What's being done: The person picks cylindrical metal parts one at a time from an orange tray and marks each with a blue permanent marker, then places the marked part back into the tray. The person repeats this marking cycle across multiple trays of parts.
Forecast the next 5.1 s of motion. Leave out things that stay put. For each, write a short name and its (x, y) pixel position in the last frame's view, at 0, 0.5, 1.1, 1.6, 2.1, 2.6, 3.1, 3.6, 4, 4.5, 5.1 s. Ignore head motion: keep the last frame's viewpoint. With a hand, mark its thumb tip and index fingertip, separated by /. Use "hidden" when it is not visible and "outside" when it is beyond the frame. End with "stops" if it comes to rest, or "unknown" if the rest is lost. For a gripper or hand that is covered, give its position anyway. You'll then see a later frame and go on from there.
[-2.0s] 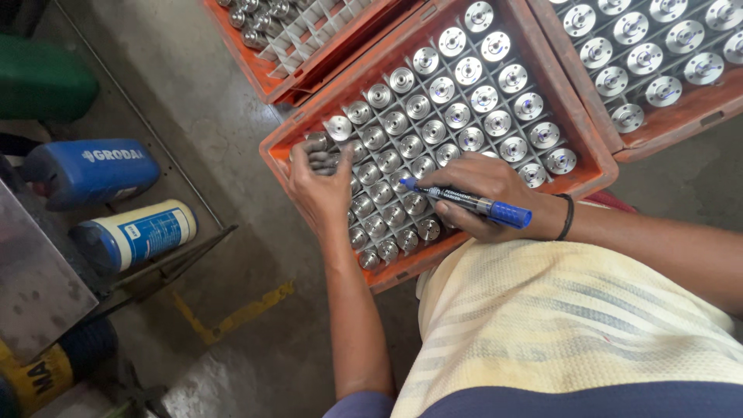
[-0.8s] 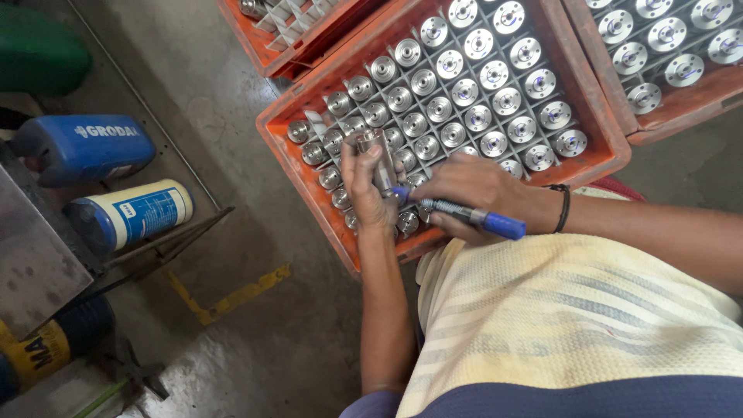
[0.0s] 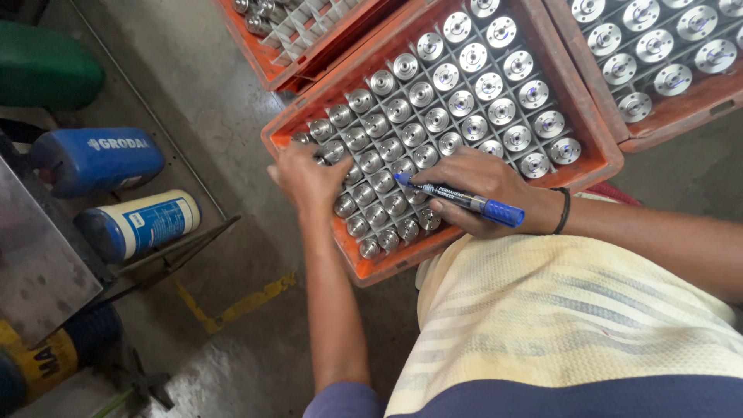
blue permanent marker: (460, 199) (452, 211) (459, 202) (462, 198) (447, 208) (470, 209) (525, 171) (529, 167) (526, 167) (468, 227) (473, 208)
steel cylindrical part: (331, 152) (377, 167) (346, 170) (335, 151) stops
steel cylindrical part: (317, 163) (317, 163) (316, 164) (316, 165) (374, 178) (390, 182) (436, 187) (454, 205) (454, 205) hidden hidden
steel cylindrical part: (301, 139) (301, 139) (301, 139) (301, 139) (301, 139) (301, 139) (301, 139) (301, 139) (299, 142) (356, 180) (390, 183)
left hand: (344, 158)/(317, 151) (350, 153)/(373, 140) (340, 152)/(333, 145) (332, 174)/(302, 160) (345, 162)/(373, 146) (368, 163)/(383, 150) (445, 200)/(427, 172) (401, 177)/(385, 167) (315, 151)/(287, 138) (318, 166)/(342, 147) (375, 166)/(381, 154)
right hand: (436, 204)/(419, 180) (427, 216)/(409, 199) (432, 211)/(415, 189) (437, 202)/(421, 182) (425, 217)/(407, 200) (445, 218)/(427, 203) (492, 169)/(480, 144) (495, 167)/(483, 144) (492, 166)/(481, 144) (445, 222)/(425, 204) (446, 218)/(424, 203)

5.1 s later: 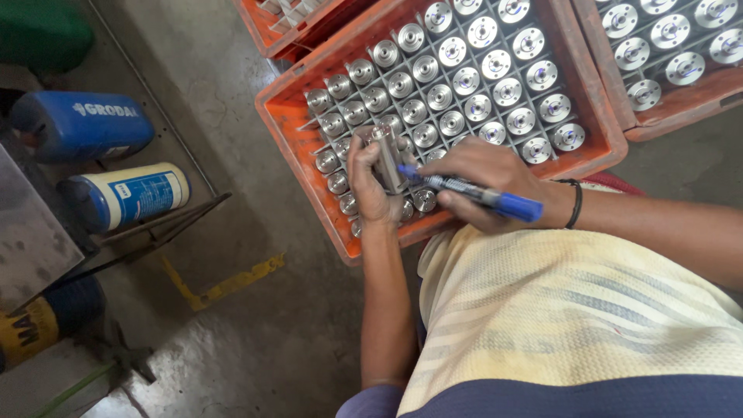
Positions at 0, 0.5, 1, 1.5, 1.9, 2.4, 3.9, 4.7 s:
blue permanent marker: (470, 192) (476, 187) (487, 183) (448, 218) (456, 227) (470, 199) (465, 225) (490, 220)
steel cylindrical part: (387, 160) (308, 135) stops
steel cylindrical part: (362, 226) (362, 226) (365, 219) (375, 188) (374, 197) (371, 227) hidden hidden
steel cylindrical part: (381, 218) (381, 218) (381, 218) hidden hidden hidden (381, 198) hidden
steel cylindrical part: (425, 200) (425, 200) (425, 200) hidden hidden hidden hidden (390, 189)
left hand: (373, 143)/(379, 132) (312, 148)/(296, 132) (390, 226)/(368, 218) (348, 174)/(367, 162) (369, 173)/(366, 164) (386, 232)/(374, 215) (366, 173)/(377, 162) (360, 185)/(374, 159)
right hand: (442, 200)/(421, 183) (448, 191)/(432, 168) (458, 188)/(445, 162) (424, 225)/(405, 207) (431, 227)/(414, 213) (445, 205)/(426, 184) (440, 225)/(421, 208) (459, 217)/(442, 197)

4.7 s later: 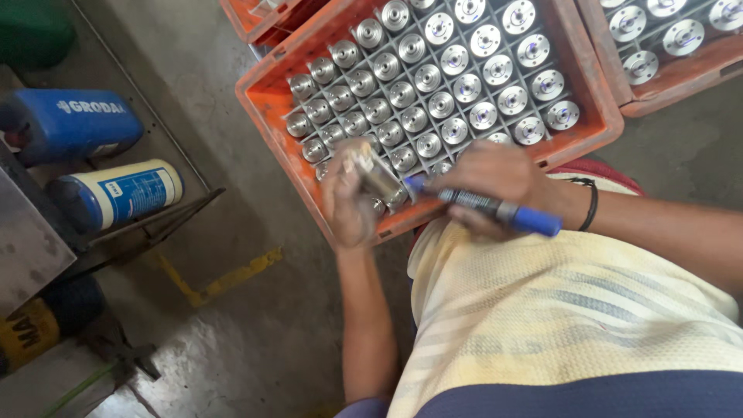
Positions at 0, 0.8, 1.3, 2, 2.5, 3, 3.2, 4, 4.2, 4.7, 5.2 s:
blue permanent marker: (483, 206) (484, 206) (538, 168) (536, 211) (539, 193) (561, 155) (564, 152) (549, 181) (553, 175) (569, 155) (582, 135)
steel cylindrical part: (378, 176) (390, 178) (416, 191) hidden hidden hidden hidden hidden hidden hidden hidden
steel cylindrical part: hidden hidden (440, 175) (407, 169) (427, 164) (433, 179) (434, 172) hidden hidden hidden hidden
steel cylindrical part: hidden hidden hidden hidden hidden (419, 144) (418, 145) (429, 139) (430, 138) (433, 152) hidden
left hand: (347, 173)/(362, 146) (375, 153)/(389, 148) (433, 192)/(423, 177) (380, 158)/(401, 139) (425, 139)/(413, 127) (442, 182)/(427, 167) (451, 170)/(436, 164) (402, 122)/(432, 104) (399, 128)/(415, 106) (444, 141)/(430, 142) (449, 143)/(416, 134)
right hand: (450, 203)/(432, 183) (456, 204)/(438, 187) (506, 163)/(491, 138) (510, 198)/(489, 178) (507, 193)/(488, 177) (525, 160)/(508, 136) (529, 153)/(511, 129) (517, 178)/(500, 155) (517, 177)/(498, 157) (532, 163)/(513, 139) (549, 140)/(529, 116)

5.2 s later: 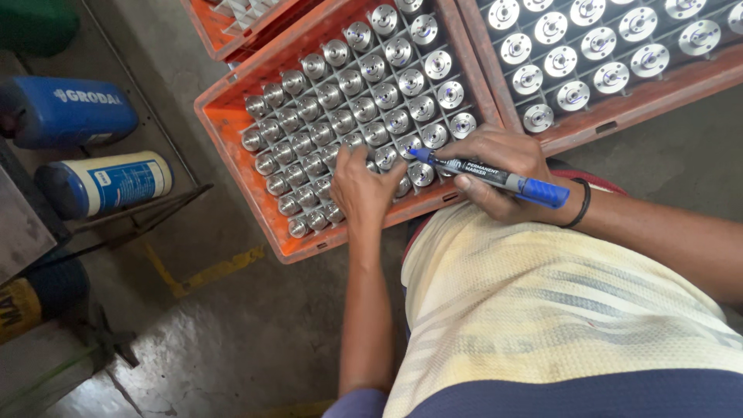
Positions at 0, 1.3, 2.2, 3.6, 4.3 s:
blue permanent marker: (489, 175) (500, 172) (488, 186) (500, 209) (502, 199)
steel cylindrical part: hidden hidden hidden (403, 134) (413, 147)
left hand: (400, 166)/(371, 155) (392, 171)/(367, 148) (382, 128)/(388, 109) (380, 116)/(407, 104) (403, 127)/(410, 122)
right hand: (460, 177)/(447, 155) (468, 172)/(455, 149) (458, 194)/(447, 175) (474, 197)/(459, 176) (477, 193)/(463, 174)

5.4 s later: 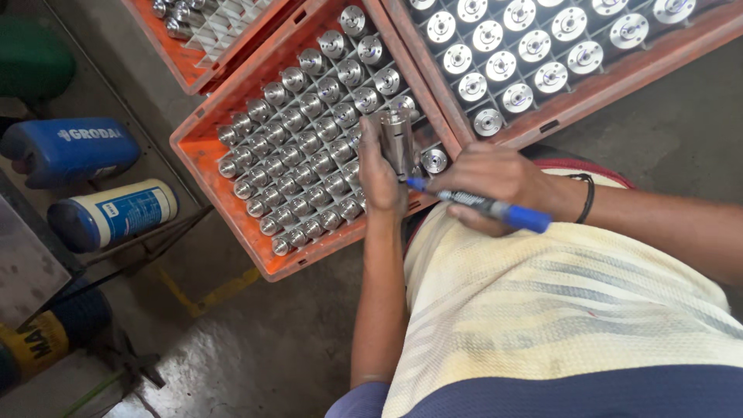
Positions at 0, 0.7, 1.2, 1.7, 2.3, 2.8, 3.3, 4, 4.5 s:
blue permanent marker: (479, 203) (508, 163) (518, 157) (473, 193) (507, 165) (501, 164) (470, 197) (487, 171) (485, 165)
steel cylindrical part: (397, 144) (413, 137) stops
steel cylindrical part: (434, 160) (434, 160) (405, 166) (386, 142) (418, 164) (433, 161) stops
steel cylindrical part: hidden hidden hidden hidden hidden (392, 180) (387, 152) (409, 173) (409, 173)
steel cylindrical part: hidden hidden hidden hidden hidden hidden hidden (386, 185) (357, 193)
left hand: (362, 121)/(407, 113) (414, 156)/(404, 134) (410, 164)/(392, 153) (354, 127)/(384, 115) (391, 148)/(401, 148) (401, 185)/(388, 171) (356, 139)/(386, 132) (361, 173)/(370, 164) (376, 185)/(352, 187)
right hand: (456, 193)/(442, 179) (478, 161)/(465, 140) (482, 157)/(469, 136) (446, 185)/(429, 169) (476, 164)/(462, 145) (467, 163)/(455, 144) (443, 195)/(427, 178) (457, 171)/(443, 150) (449, 165)/(438, 146)

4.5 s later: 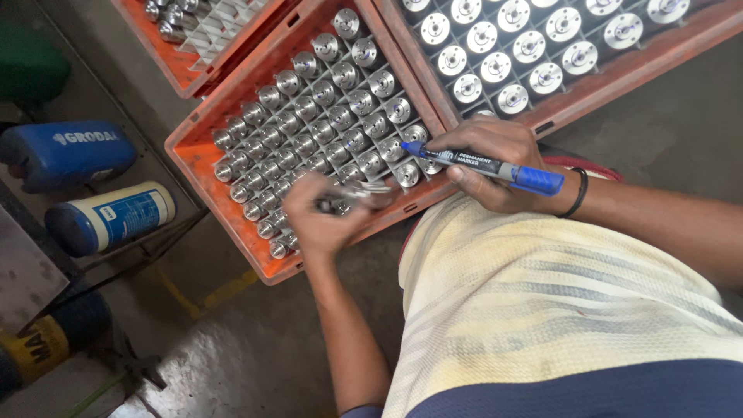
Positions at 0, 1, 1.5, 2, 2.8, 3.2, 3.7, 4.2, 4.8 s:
blue permanent marker: (483, 166) (461, 201) (479, 175) (490, 159) (490, 157) (485, 160) (453, 212) (457, 195) (478, 170)
steel cylindrical part: (354, 195) (370, 186) hidden hidden hidden hidden hidden hidden hidden
steel cylindrical part: hidden hidden (403, 171) (366, 182) (386, 188) (384, 188) hidden hidden hidden
steel cylindrical part: hidden hidden hidden hidden hidden (344, 151) (368, 156) (359, 161) hidden
steel cylindrical part: hidden hidden hidden hidden hidden hidden (377, 125) (377, 125) (365, 135)
left hand: (373, 187)/(349, 189) (363, 164)/(375, 148) (423, 174)/(400, 165) (341, 187)/(356, 150) (407, 179)/(391, 166) (351, 149)/(326, 137) (338, 144)/(367, 129) (350, 148)/(352, 137) (375, 129)/(347, 118)
right hand: (447, 167)/(435, 148) (434, 206)/(417, 189) (449, 178)/(433, 157) (455, 161)/(443, 143) (453, 159)/(444, 139) (450, 164)/(438, 144) (427, 204)/(413, 191) (430, 200)/(414, 180) (446, 173)/(433, 149)

